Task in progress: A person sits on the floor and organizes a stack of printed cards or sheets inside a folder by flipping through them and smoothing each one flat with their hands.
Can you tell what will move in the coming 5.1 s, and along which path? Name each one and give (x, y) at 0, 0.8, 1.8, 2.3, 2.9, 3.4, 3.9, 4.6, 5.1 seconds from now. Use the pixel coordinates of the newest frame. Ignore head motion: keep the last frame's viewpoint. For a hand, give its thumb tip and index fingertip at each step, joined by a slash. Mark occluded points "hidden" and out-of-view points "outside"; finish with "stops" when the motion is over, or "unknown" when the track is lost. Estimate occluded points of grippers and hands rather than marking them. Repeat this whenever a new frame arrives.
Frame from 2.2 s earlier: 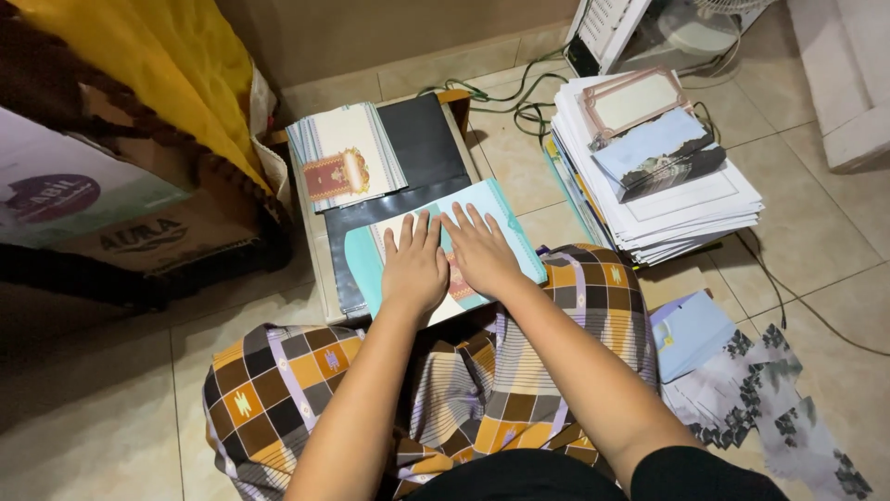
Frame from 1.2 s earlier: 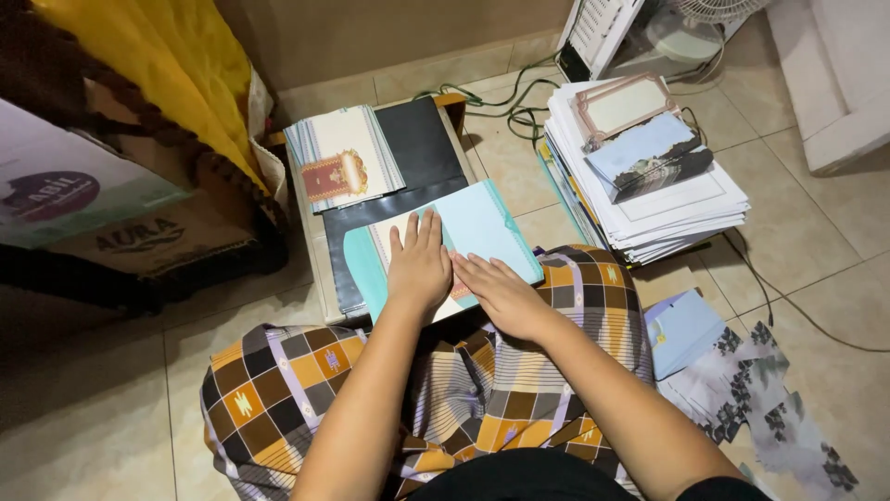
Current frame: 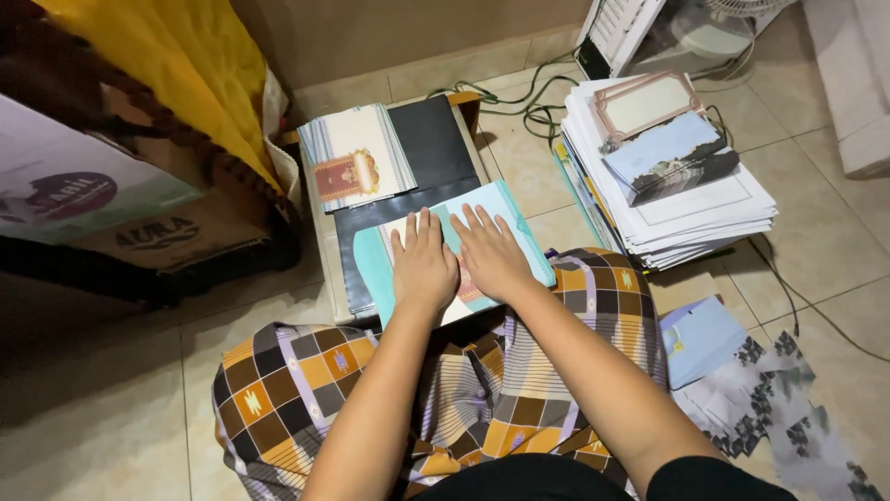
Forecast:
left hand: (445, 248)/(435, 219) (443, 247)/(435, 220) (449, 254)/(445, 222) (445, 253)/(440, 225) (445, 252)/(440, 234) (442, 253)/(438, 236) (439, 256)/(435, 228) (454, 251)/(461, 234) (440, 244)/(443, 228)
right hand: (466, 246)/(451, 217) (471, 258)/(458, 231) (465, 248)/(453, 220) (483, 273)/(452, 248) (477, 277)/(454, 249) (465, 248)/(449, 219) (469, 250)/(454, 222) (480, 265)/(482, 219) (466, 254)/(449, 250)

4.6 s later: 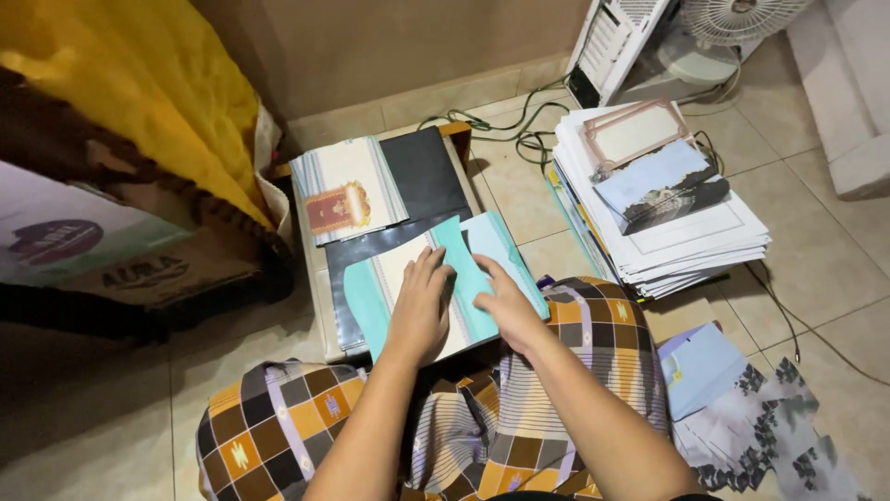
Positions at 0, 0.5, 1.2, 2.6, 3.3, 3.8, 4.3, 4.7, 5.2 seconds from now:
left hand: (447, 290)/(454, 273) (432, 283)/(435, 268) (438, 286)/(430, 258) (441, 293)/(428, 260) (438, 287)/(425, 254) (438, 278)/(424, 250) (443, 275)/(432, 248) (444, 291)/(432, 259) (442, 292)/(427, 260)
right hand: (475, 304)/(475, 255) (459, 294)/(442, 288) (463, 301)/(445, 273) (478, 325)/(454, 293) (468, 315)/(450, 283) (442, 276)/(429, 245) (470, 301)/(451, 274) (454, 281)/(437, 254) (449, 279)/(432, 252)

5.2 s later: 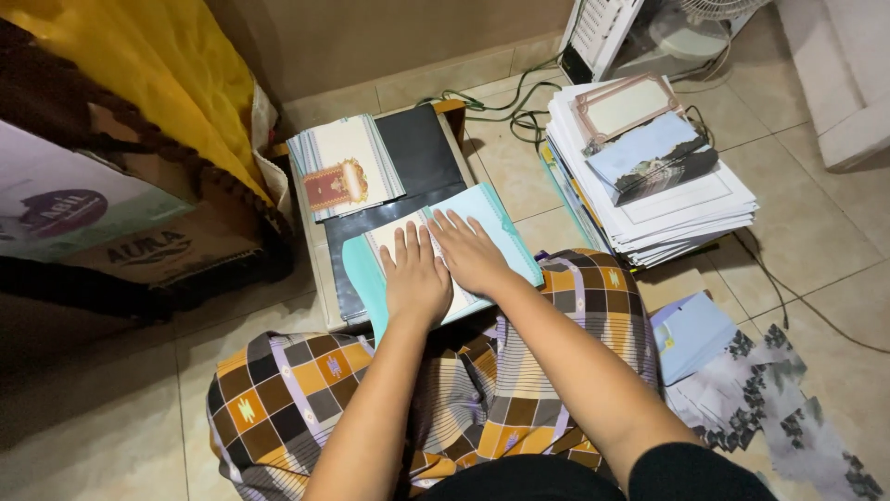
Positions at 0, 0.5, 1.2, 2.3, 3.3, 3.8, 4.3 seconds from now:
cream and teal invitation card with red ornament: (428, 270) (424, 270) (424, 271) (418, 276) (348, 174) stops
left hand: (438, 261)/(423, 231) (435, 259)/(423, 230) (435, 260)/(424, 231) (489, 312)/(465, 282) (343, 199)/(331, 186) (439, 248)/(418, 222) (440, 254)/(445, 255)
right hand: (445, 249)/(428, 223) (464, 269)/(441, 243) (456, 258)/(436, 232) (470, 243)/(454, 237) (471, 257)/(454, 250) (507, 252)/(518, 231) (514, 253)/(521, 235)

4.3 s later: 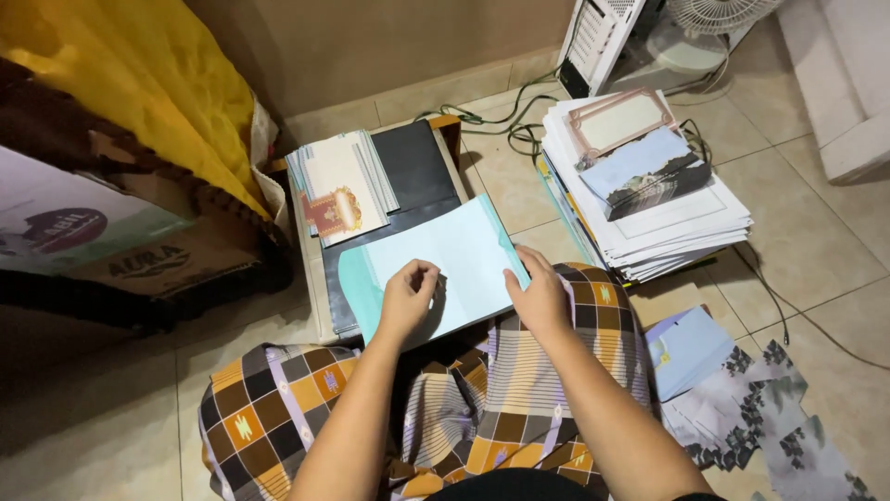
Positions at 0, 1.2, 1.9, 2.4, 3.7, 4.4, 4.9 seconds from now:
cream and teal invitation card with pale blue inside: (437, 271) (436, 270) (426, 283) (419, 286) (418, 285) (417, 285) (410, 290)
left hand: (434, 273)/(439, 274) (409, 272)/(413, 254) (429, 272)/(432, 248) (431, 268)/(429, 242) (431, 271)/(418, 242) (436, 276)/(422, 245) (427, 271)/(417, 243)
right hand: (507, 272)/(515, 254) (503, 304)/(496, 276) (460, 293)/(444, 271) (457, 283)/(436, 260) (439, 253)/(423, 228) (437, 250)/(426, 227) (453, 283)/(440, 259)

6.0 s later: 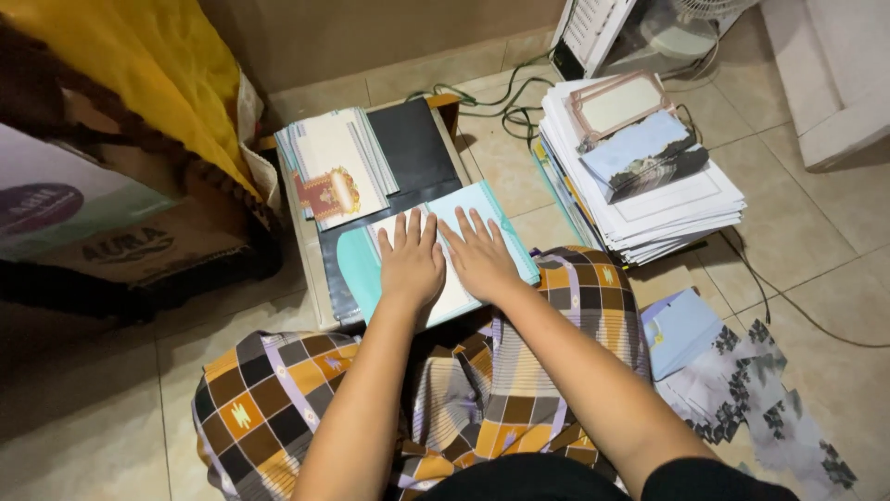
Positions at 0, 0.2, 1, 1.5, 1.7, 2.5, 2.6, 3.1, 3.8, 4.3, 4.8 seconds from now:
left hand: (436, 246)/(430, 218) (436, 243)/(430, 216) (435, 246)/(428, 220) (425, 250)/(411, 221) (426, 251)/(412, 222) (428, 245)/(411, 219) (428, 236)/(411, 213) (442, 254)/(436, 225) stops
right hand: (452, 247)/(439, 223) (459, 262)/(445, 239) (453, 260)/(443, 233) (463, 268)/(429, 246) (448, 238)/(414, 217) (441, 236)/(424, 209) (448, 245)/(432, 218) (449, 235)/(439, 210) (448, 230)/(434, 207) (462, 254)/(445, 231) (480, 283)/(461, 255)

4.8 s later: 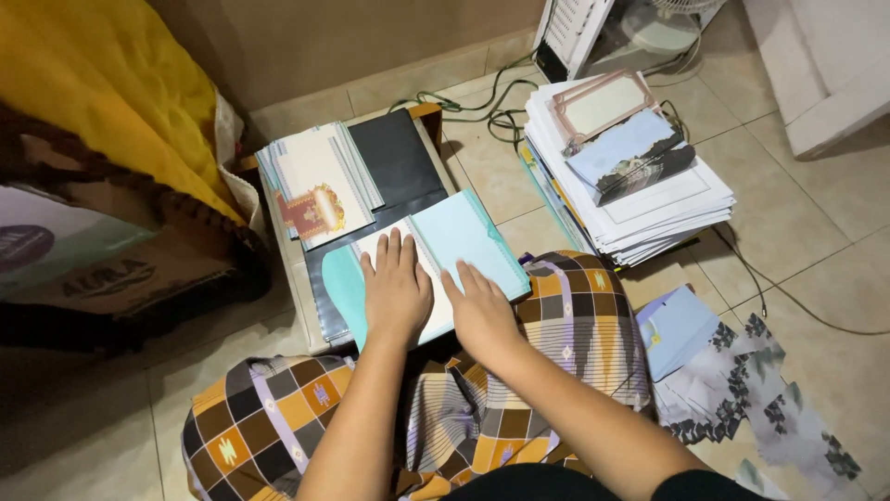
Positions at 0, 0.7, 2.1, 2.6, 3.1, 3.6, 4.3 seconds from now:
cream and teal invitation card with pale blue inside: (412, 281) (431, 282) (401, 296) stops
left hand: (418, 268)/(409, 239) (401, 286)/(404, 269) (415, 280)/(404, 251) (406, 271)/(391, 245) (405, 275)/(399, 248) (395, 273)/(382, 245) (398, 273)/(378, 245)
right hand: (464, 300)/(442, 271) (460, 264)/(466, 242) (460, 298)/(417, 281) (456, 295)/(422, 275) (445, 337)/(428, 286) (434, 287)/(405, 264) (436, 280)/(397, 256)

